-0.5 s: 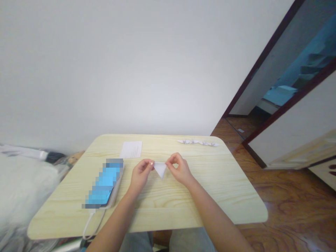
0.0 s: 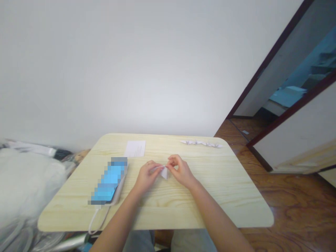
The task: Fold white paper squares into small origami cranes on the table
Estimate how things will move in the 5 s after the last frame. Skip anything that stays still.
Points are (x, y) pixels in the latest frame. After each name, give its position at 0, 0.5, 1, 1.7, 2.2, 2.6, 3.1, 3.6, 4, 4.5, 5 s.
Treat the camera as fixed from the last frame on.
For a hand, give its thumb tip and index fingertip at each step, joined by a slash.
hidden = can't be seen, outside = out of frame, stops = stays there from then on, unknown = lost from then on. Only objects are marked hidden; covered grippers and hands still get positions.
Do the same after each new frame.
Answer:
folded white origami paper: (164, 172) (163, 175) (161, 174) (160, 165) (161, 168) (162, 170) (158, 166) (162, 166) stops
left hand: (163, 168)/(164, 168) (163, 168)/(162, 169) (160, 165)/(159, 168) (158, 161)/(160, 159) (158, 164)/(160, 161) (161, 164)/(162, 164) (155, 160)/(157, 160) (159, 163)/(159, 162) (159, 162)/(157, 160) (159, 162)/(158, 160) (160, 163)/(159, 160)
right hand: (168, 166)/(168, 160) (164, 170)/(164, 172) (164, 171)/(167, 177) (170, 163)/(171, 167) (169, 160)/(169, 164) (168, 161)/(168, 156) (165, 167)/(163, 164) (161, 169)/(163, 168) (163, 165)/(168, 155) (167, 161)/(166, 161) (168, 160)/(165, 163)

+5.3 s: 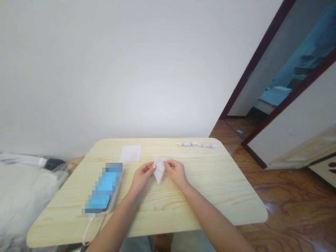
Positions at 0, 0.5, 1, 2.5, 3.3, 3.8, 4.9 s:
left hand: (157, 167)/(156, 164) (156, 167)/(156, 169) (159, 170)/(160, 172) (155, 170)/(158, 170) (156, 168)/(157, 168) (158, 169)/(158, 169) (154, 167)/(154, 165)
right hand: (165, 162)/(162, 166) (165, 161)/(164, 168) (160, 168)/(161, 163) (163, 169)/(161, 163) (162, 168)/(164, 162) (163, 168)/(165, 162) (161, 171)/(158, 169)

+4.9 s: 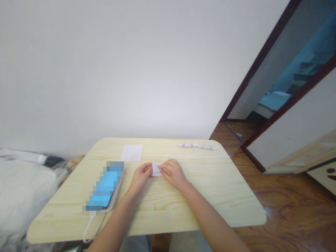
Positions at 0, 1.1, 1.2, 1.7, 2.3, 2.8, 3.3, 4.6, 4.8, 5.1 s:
folded white origami paper: (157, 169) (159, 166) (159, 166) (159, 166) (159, 167) (158, 167) (160, 167) (161, 165) stops
right hand: (162, 171)/(159, 169) (163, 167)/(168, 159) (163, 167)/(167, 160) (163, 167)/(166, 161) (162, 167)/(162, 163) (161, 172)/(158, 169) (164, 171)/(158, 170) (164, 164)/(164, 159) (166, 163)/(165, 159) (163, 167)/(163, 161)

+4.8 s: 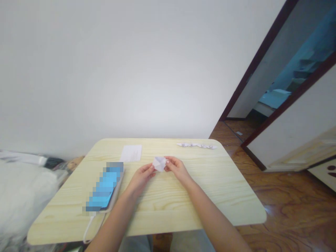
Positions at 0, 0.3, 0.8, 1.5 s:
left hand: (156, 167)/(158, 164) (157, 167)/(159, 165) (159, 168)/(160, 169) (161, 170)/(162, 169)
right hand: (165, 163)/(164, 159) (162, 167)/(163, 161) stops

